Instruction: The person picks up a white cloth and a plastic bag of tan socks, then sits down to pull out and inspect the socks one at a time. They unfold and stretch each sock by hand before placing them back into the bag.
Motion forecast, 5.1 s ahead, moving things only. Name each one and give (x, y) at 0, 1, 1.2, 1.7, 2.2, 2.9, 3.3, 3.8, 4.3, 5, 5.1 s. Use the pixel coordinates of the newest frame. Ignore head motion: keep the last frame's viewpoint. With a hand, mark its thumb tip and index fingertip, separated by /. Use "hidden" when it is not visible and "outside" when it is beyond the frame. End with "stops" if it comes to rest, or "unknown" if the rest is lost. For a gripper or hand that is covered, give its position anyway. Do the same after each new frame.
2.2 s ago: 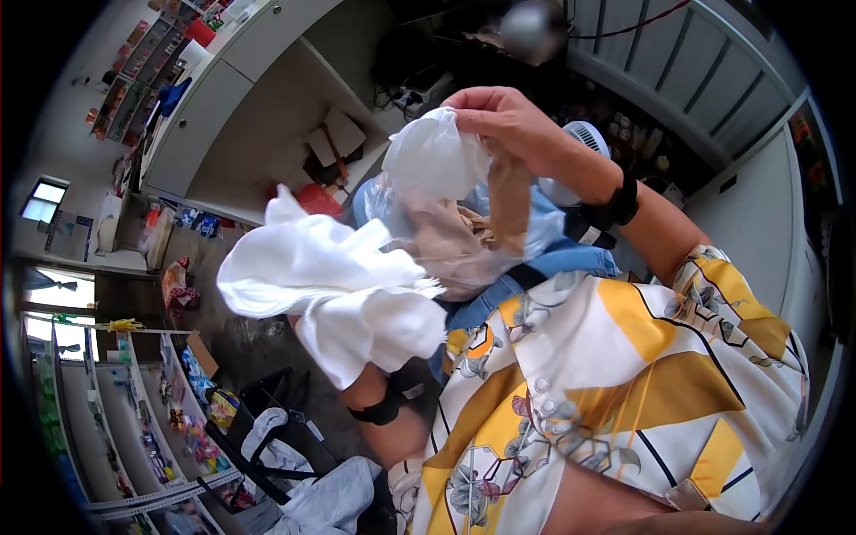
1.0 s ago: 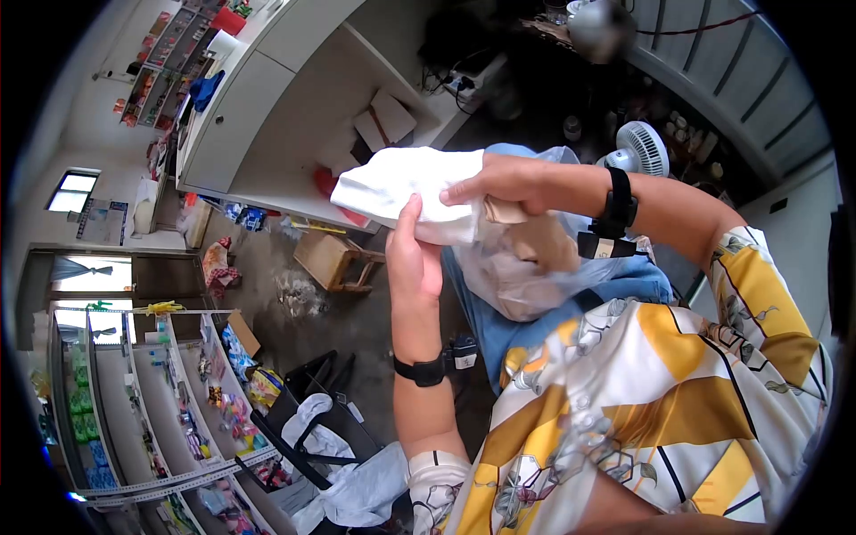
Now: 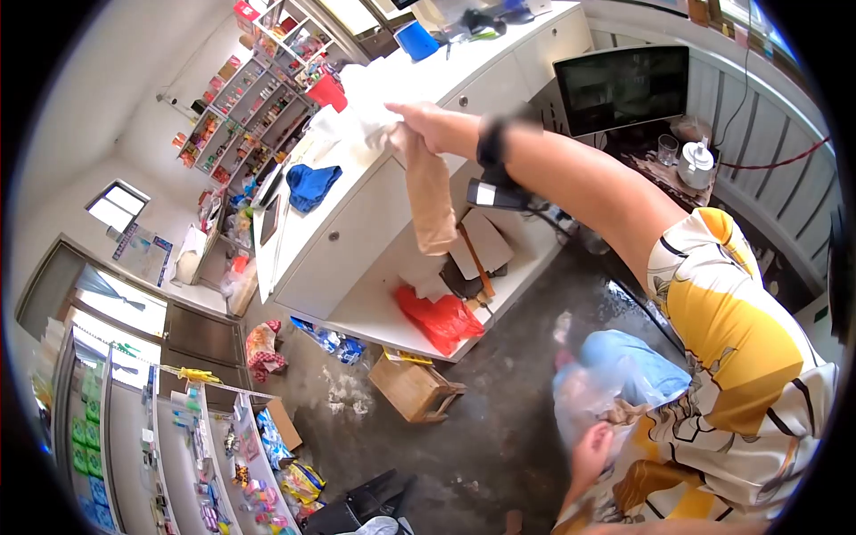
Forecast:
white cloth bundle: (370, 96) (379, 128) stops
clear plastic bag of socks: (602, 401) (685, 434) stops
tan sock: (428, 191) (704, 341) (716, 424) (705, 415) (687, 418) (693, 423) (689, 412) (693, 413) (697, 405) (723, 427) (711, 427)
left hand: (612, 431)/(609, 425) (659, 447)/(654, 432) (695, 463)/(662, 420) (678, 452)/(673, 439) (651, 453)/(643, 437) (674, 473)/(675, 457) (650, 444)/(646, 432) (650, 450)/(645, 441) (648, 436)/(643, 431) (667, 477)/(666, 457) (656, 470)/(655, 458)
right hand: (389, 106)/(394, 115) (710, 330)/(693, 309) (724, 413)/(712, 401) (740, 367)/(734, 357) (719, 385)/(712, 372) (725, 371)/(717, 366) (721, 382)/(719, 361) (723, 381)/(722, 378) (730, 375)/(727, 372) (762, 388)/(760, 375) (750, 387)/(745, 370)

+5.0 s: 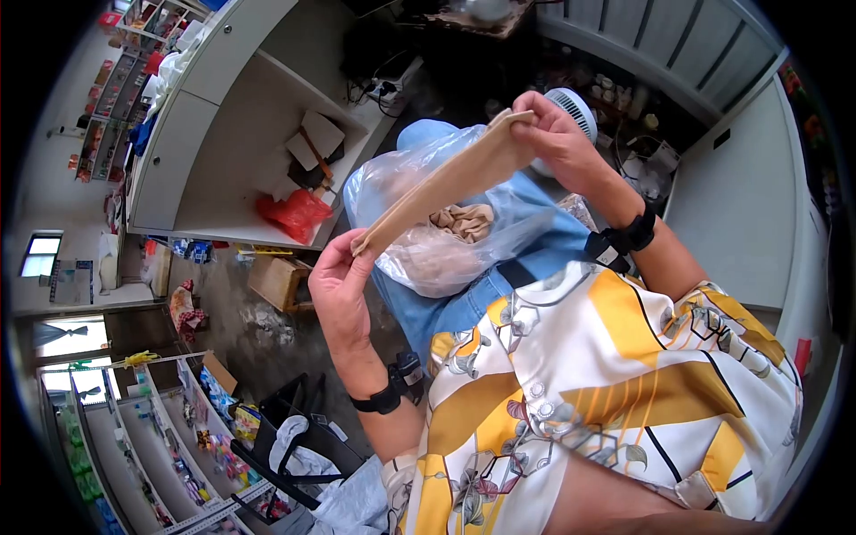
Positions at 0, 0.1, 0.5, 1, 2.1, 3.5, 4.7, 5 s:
clear plastic bag of socks: (444, 221) (444, 221) (444, 221) (444, 221) (444, 221) (444, 221) (409, 221) (418, 231)
tan sock: (448, 181) (443, 191) (426, 200) (415, 195) (409, 214) (494, 228) (463, 289) (463, 289)
left hand: (369, 250)/(361, 226) (370, 251)/(367, 236) (359, 229)/(356, 227) (336, 242)/(341, 243) (304, 259)/(315, 257) (387, 231)/(369, 212) (401, 293)/(386, 252) (428, 300)/(434, 285)
right hand: (514, 125)/(509, 115) (501, 134)/(490, 120) (483, 153)/(473, 150) (482, 134)/(473, 134) (485, 149)/(469, 165) (464, 147)/(419, 205) (414, 186)/(381, 176) (464, 246)/(458, 243)

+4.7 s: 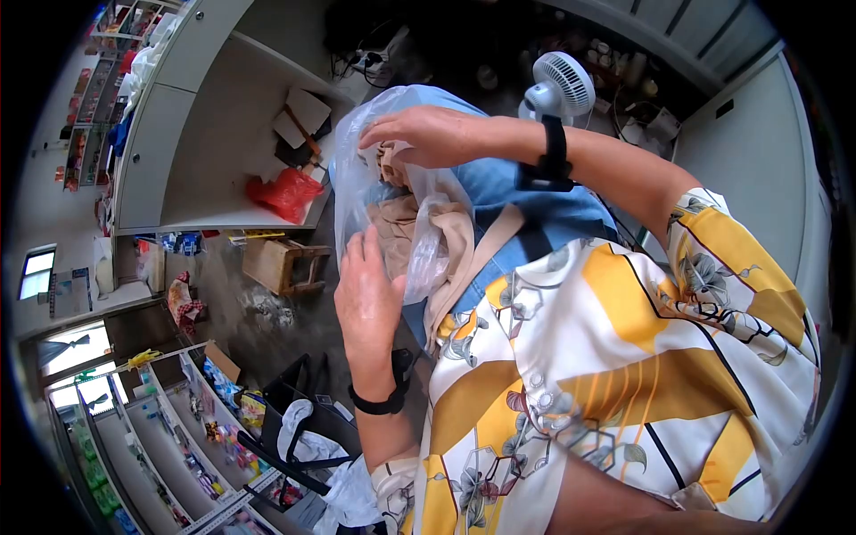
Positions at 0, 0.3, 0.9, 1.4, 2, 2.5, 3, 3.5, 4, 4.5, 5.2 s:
clear plastic bag of socks: (397, 194) (407, 205) (416, 210) (416, 210) (416, 210) (419, 202) (402, 187) stops
tan sock: hidden (411, 226) (425, 210) (404, 179) (413, 189) (495, 108) (452, 167) (463, 143) (426, 208) (442, 182) (416, 133)
tan sock: hidden hidden hidden hidden hidden hidden (386, 157) (331, 240) (369, 191) (411, 172) (416, 327)
left hand: (393, 272)/(375, 229) (423, 278)/(429, 262) (400, 221)/(391, 215) (365, 192)/(375, 191) (348, 194)/(376, 197) (409, 215)/(402, 184) (389, 175)/(376, 177) (334, 256)/(316, 259) (348, 198)/(340, 186) (362, 210)/(346, 202) (406, 326)/(401, 313)
right hand: (401, 156)/(365, 147) (459, 218)/(453, 215) (468, 208)/(453, 199) (425, 157)/(416, 170) (439, 122)/(432, 145) (480, 61)/(471, 102) (419, 145)/(405, 99) (437, 125)/(417, 108) (395, 192)/(385, 189) (412, 144)/(407, 160) (406, 96)/(385, 71)

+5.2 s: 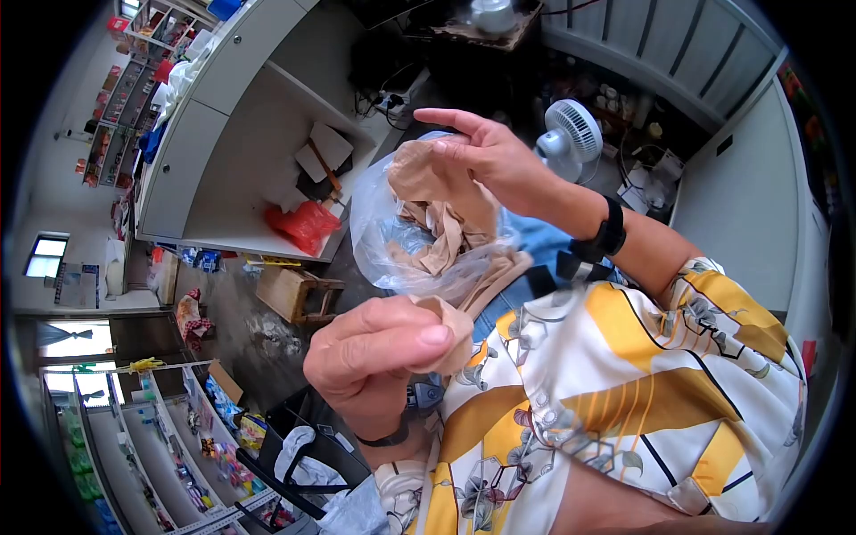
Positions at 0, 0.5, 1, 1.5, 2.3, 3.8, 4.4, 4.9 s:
tan sock: (441, 181) (422, 217) (420, 227) (366, 204) (509, 160) (495, 217) (506, 205) (501, 199)
tan sock: (445, 334) (384, 194) (377, 204) (306, 182) hidden hidden hidden hidden
white sock: hidden hidden hidden hidden hidden hidden (353, 257) (433, 296)
left hand: (436, 336)/(436, 320) (371, 190)/(323, 153) (369, 195)/(329, 164) (304, 195)/(302, 194) (383, 252)/(368, 237) (429, 209)/(422, 196) (314, 253)/(325, 237) (417, 307)/(417, 312)
right hand: (436, 148)/(417, 123) (423, 168)/(397, 146) (418, 179)/(389, 156) (433, 244)/(409, 219) (509, 148)/(486, 137) (506, 202)/(494, 200) (486, 181)/(490, 192) (485, 178)/(490, 189)

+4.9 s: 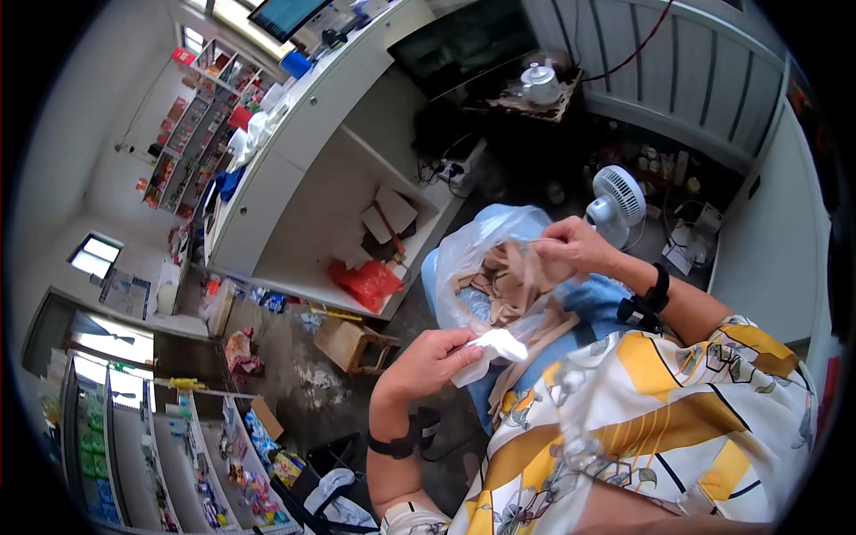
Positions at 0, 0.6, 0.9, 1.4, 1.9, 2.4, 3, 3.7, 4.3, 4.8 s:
tan sock: (551, 265) (564, 301) (555, 298) (575, 258) (575, 252) (548, 271) (575, 269) (560, 288) stops
white sock: (490, 352) (469, 299) (476, 287) (315, 158) (263, 128) stops
left hand: (479, 352)/(478, 357) (466, 290)/(462, 274) (497, 307)/(492, 292) (272, 224)/(285, 202) (430, 294)/(430, 283) (499, 298)/(495, 287) (512, 312)/(500, 281) (497, 318)/(495, 297) (501, 320)/(497, 303) (502, 321)/(498, 304)
right hand: (538, 247)/(542, 256) (516, 287)/(509, 293) (509, 276)/(507, 282) (545, 220)/(544, 232) (554, 203)/(549, 227) (524, 231)/(530, 256) (552, 245)/(556, 253) (540, 280)/(545, 279) (544, 274)/(547, 280) (544, 273)/(547, 279)

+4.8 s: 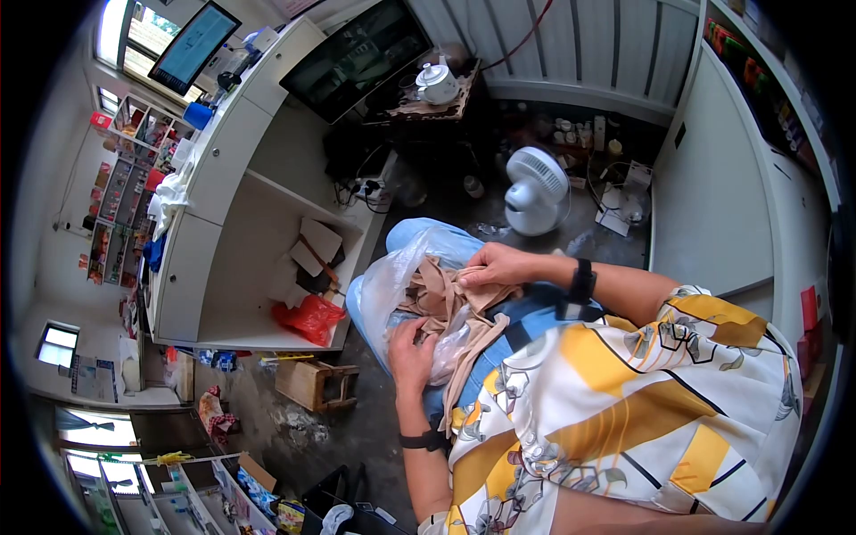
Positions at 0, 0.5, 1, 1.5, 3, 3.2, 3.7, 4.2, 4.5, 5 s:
clear plastic bag of socks: (421, 294) (421, 297) (419, 297) (418, 296) (413, 302) (412, 301) (422, 326) (423, 327) (423, 315) (428, 329)
tan sock: (490, 292) (489, 292) (488, 292) (487, 291) (475, 271) (476, 293) (490, 346) (490, 336) (487, 304) (469, 270)
tan sock: hidden hidden hidden hidden hidden hidden hidden (400, 324) (429, 326) (391, 309)
left hand: (434, 338)/(426, 322) (433, 338)/(425, 322) (435, 338)/(426, 323) (434, 339)/(424, 324) (406, 320)/(392, 310) (441, 360)/(426, 351) (440, 377)/(440, 361) (422, 336)/(411, 319) (404, 334)/(385, 320) (368, 318)/(368, 313)
right hand: (463, 283)/(468, 287) (462, 283)/(467, 287) (462, 283)/(467, 286) (462, 282)/(466, 286) (452, 263)/(460, 263) (452, 292)/(459, 289) (492, 365)/(490, 354) (490, 358)/(498, 344) (470, 314)/(479, 306) (451, 253)/(434, 243)

